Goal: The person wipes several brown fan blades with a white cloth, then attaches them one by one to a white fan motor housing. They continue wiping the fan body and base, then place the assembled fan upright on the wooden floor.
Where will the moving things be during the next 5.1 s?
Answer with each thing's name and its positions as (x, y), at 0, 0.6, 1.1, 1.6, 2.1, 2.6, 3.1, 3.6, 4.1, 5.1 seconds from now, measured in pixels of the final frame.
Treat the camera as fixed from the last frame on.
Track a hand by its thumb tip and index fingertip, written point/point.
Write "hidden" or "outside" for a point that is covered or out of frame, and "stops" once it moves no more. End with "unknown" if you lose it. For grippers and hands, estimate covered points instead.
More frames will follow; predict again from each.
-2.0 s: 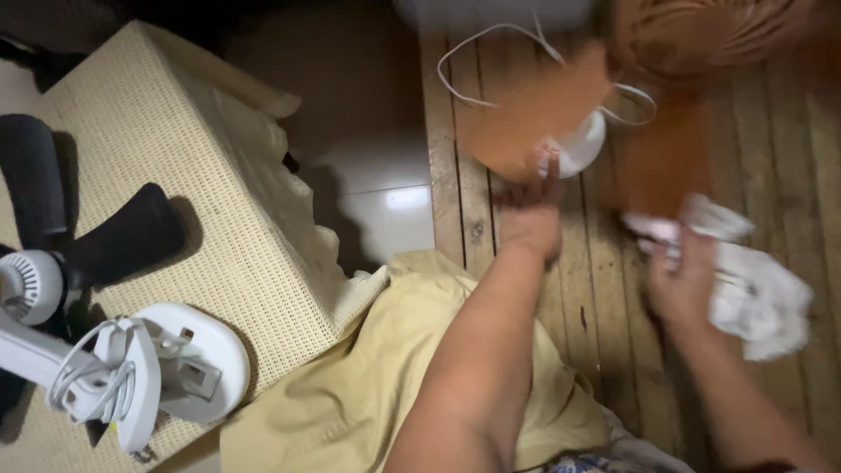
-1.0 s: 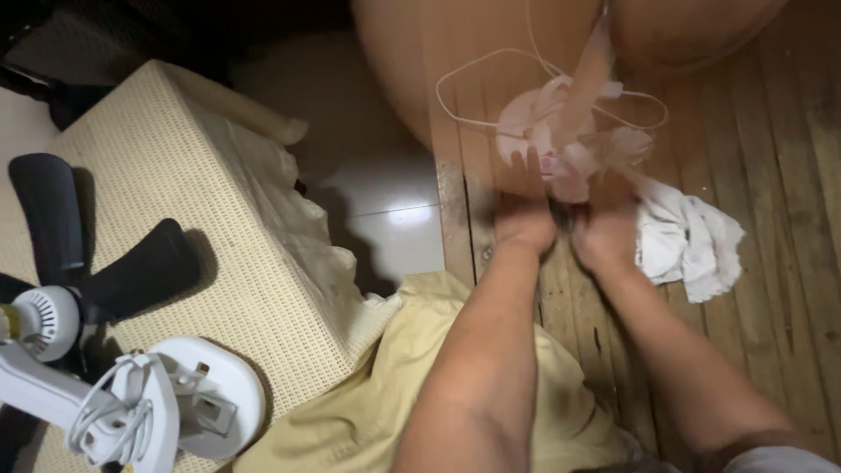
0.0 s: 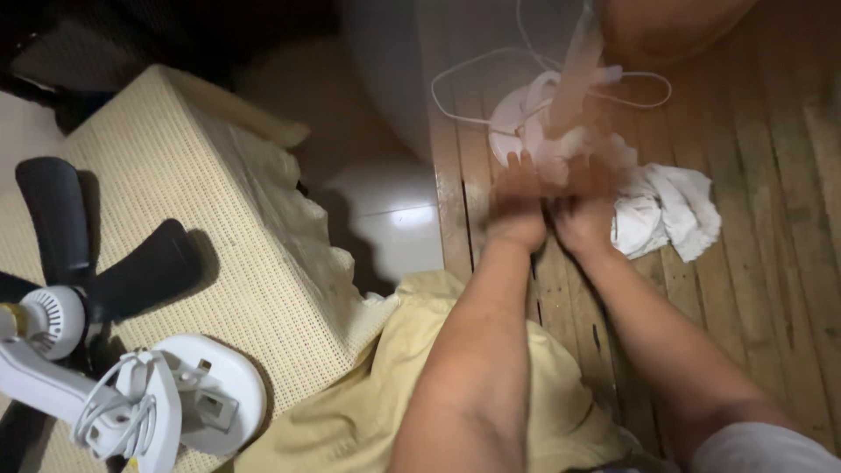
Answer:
white cloth: (657, 208) (665, 189) (658, 200) (643, 217) (604, 207) (613, 314) (566, 318) (566, 318) (583, 315) (599, 313)
left hand: (529, 186)/(523, 145) (526, 192)/(524, 154) (534, 199)/(526, 144) (530, 202)/(500, 175) (518, 230)/(480, 200) (494, 359)/(465, 266) (444, 303)/(414, 262) (452, 298)/(424, 258) (453, 299)/(425, 267) (113, 296)/(31, 319)
right hand: (562, 197)/(562, 179) (543, 150)/(578, 129) (544, 170)/(580, 153) (536, 210)/(549, 172) (496, 209)/(511, 170) (531, 302)/(531, 273) (528, 165)/(579, 124) (519, 155)/(577, 126) (528, 290)/(527, 262) (536, 284)/(536, 252)

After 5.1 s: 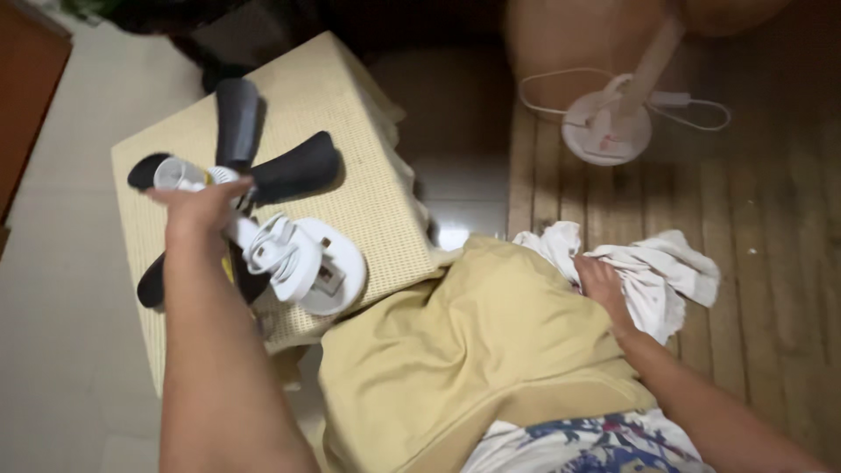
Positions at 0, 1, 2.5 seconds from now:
white cloth: (640, 279) (411, 345) (431, 389)
white clip fan with black blades: (243, 217) (376, 278) (351, 250)
left hand: (241, 186)/(174, 192) (382, 299)/(317, 191) (359, 255)/(254, 180)
right hand: (573, 286)/(578, 255) (448, 321)/(425, 284) (482, 355)/(451, 331)

